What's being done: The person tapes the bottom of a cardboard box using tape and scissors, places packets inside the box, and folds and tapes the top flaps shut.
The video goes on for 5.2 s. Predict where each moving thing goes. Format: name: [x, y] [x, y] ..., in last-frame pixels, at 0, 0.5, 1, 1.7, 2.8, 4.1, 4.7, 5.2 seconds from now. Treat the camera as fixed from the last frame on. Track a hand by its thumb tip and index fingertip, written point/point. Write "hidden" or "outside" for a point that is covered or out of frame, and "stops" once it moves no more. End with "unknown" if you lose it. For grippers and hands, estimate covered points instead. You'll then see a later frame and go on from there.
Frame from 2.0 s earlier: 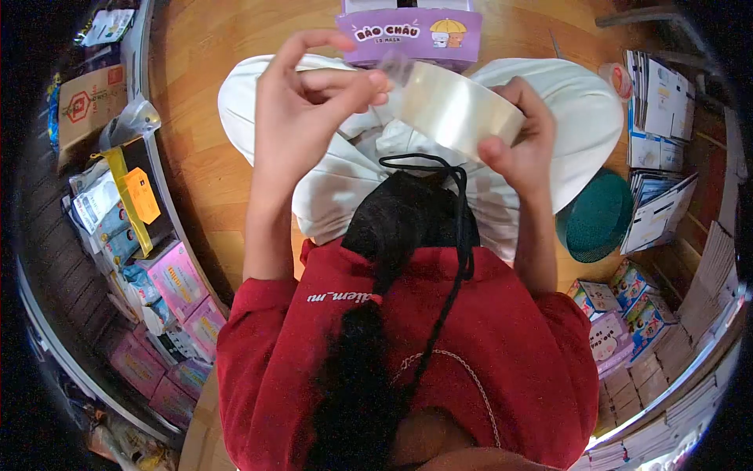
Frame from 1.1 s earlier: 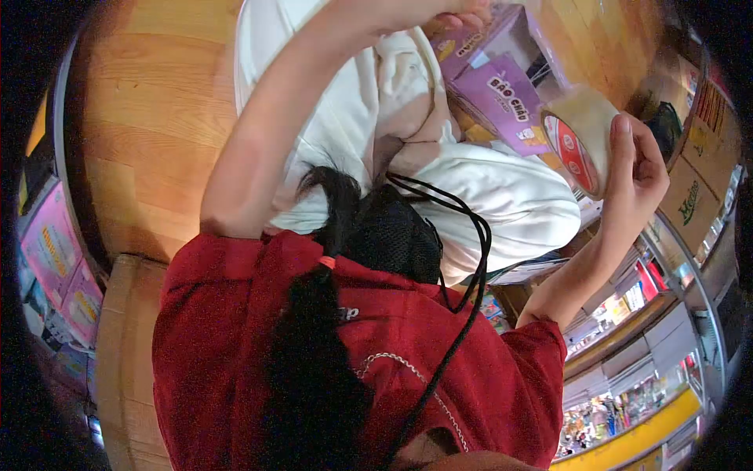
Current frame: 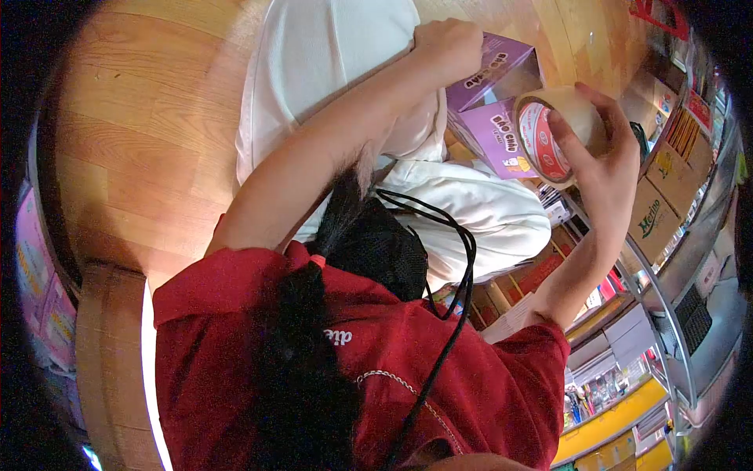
purple cardboard box: [492, 104] [494, 103] [493, 105] [491, 114] [491, 114] [496, 127] [506, 120] [508, 125]
roll of clear packing tape: [558, 137] [558, 138] [559, 138] [558, 136] [536, 112] [543, 134] [556, 180] [552, 192]
left hand: [479, 55]/[464, 49] [470, 51]/[465, 41] [497, 59]/[490, 55] [486, 103]/[522, 78] [489, 99]/[537, 74] [526, 84]/[502, 63] [526, 81]/[500, 62] [530, 87]/[504, 67]
right hand: [556, 117]/[577, 94] [557, 120]/[581, 99] [555, 119]/[580, 95] [548, 121]/[578, 92] [527, 119]/[542, 89] [567, 140]/[550, 132] [577, 180]/[568, 166] [568, 187]/[556, 183]

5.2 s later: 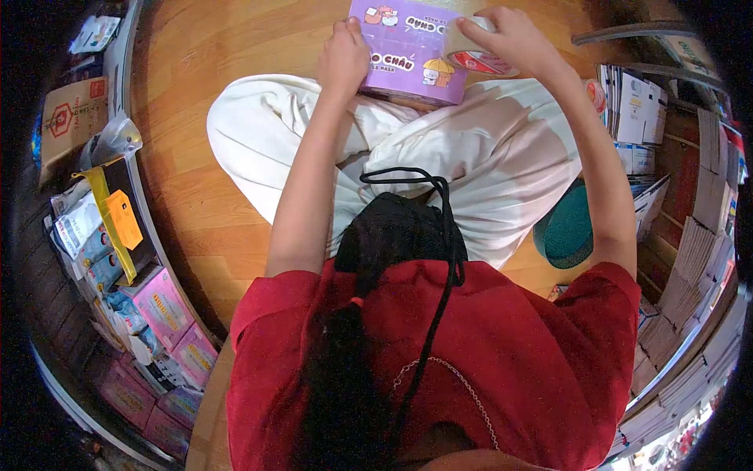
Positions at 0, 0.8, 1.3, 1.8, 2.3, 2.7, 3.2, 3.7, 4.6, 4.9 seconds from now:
purple cardboard box: [412, 49] [407, 33] [406, 34] [411, 30] [394, 21] [388, 9] outside stops
roll of clear packing tape: [480, 47] [477, 61] [468, 68] [458, 61] [459, 54] [425, 65] [413, 56] [407, 76] [395, 77] [407, 70]
left hand: [354, 21]/[348, 31] outside outside outside [440, 15]/outside outside outside unknown
right hand: [462, 23]/[486, 36] [461, 36]/[486, 48] [455, 43]/[479, 60] [451, 44]/[472, 60] [458, 45]/[471, 59] [425, 52]/[428, 58] [408, 47]/[408, 56] [404, 54]/[411, 72] [406, 52]/[407, 68] [446, 69]/[454, 56]

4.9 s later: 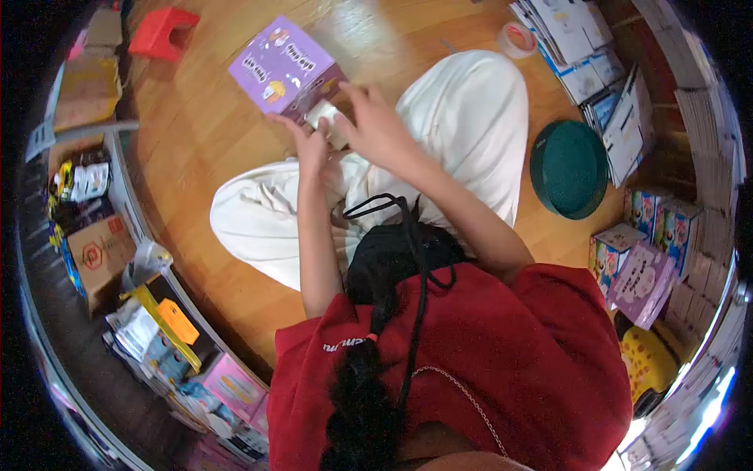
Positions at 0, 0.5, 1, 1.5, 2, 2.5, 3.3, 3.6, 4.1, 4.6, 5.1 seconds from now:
roll of clear packing tape: [328, 122] [335, 127] [329, 129] [335, 128] [330, 125] [332, 125] [327, 127] [319, 123] [306, 122] [308, 129] [294, 132]
red-handled scissors: [452, 50] [452, 50] [452, 50] [477, 55] [475, 18] [348, 87] [346, 91] [346, 94] [342, 104] [345, 115] [340, 124]
left hand: [325, 117]/[274, 116] [325, 120]/[273, 119] [316, 122]/[271, 122] [324, 120]/[274, 119] [323, 118]/[270, 115] [322, 122]/[273, 119] [320, 125]/[269, 120] [319, 128]/[274, 112] [303, 132]/[291, 121] [294, 137]/[291, 131] [280, 141]/[283, 141]
right hand: [346, 107]/[349, 92] [500, 71]/[493, 71] [485, 85]/[486, 72] [488, 74]/[492, 71] [491, 42]/[469, 20] [359, 91]/[351, 87] [356, 87]/[355, 103] [357, 84]/[358, 106] [353, 84]/[356, 117] [359, 93]/[361, 132] [354, 107]/[354, 129]

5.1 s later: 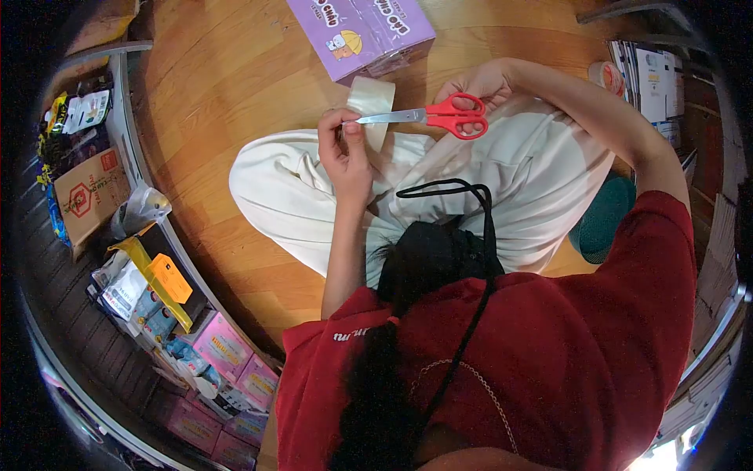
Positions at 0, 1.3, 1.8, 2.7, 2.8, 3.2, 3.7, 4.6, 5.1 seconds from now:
purple cardboard box: [361, 31] [353, 37] [352, 37] [340, 74] [339, 79] [341, 79] [344, 79] [340, 78] [327, 73]
roll of clear packing tape: [371, 111] [267, 261] [279, 258] hidden hidden hidden hidden hidden hidden
red-handled scissors: [426, 115] [267, 236] hidden hidden hidden hidden hidden hidden hidden
left hand: [354, 120]/[353, 117] [257, 272]/[257, 268] [266, 289]/[270, 276] [317, 56]/[299, 33] [323, 63]/[304, 40] unknown
right hand: [451, 104]/[436, 123] [418, 38]/[425, 65] [399, 49]/[394, 70] [401, 64]/[397, 68] [406, 64]/[397, 68] [403, 65]/[399, 75] [389, 69]/[394, 74] [379, 95]/[396, 61] [367, 62]/[398, 32]

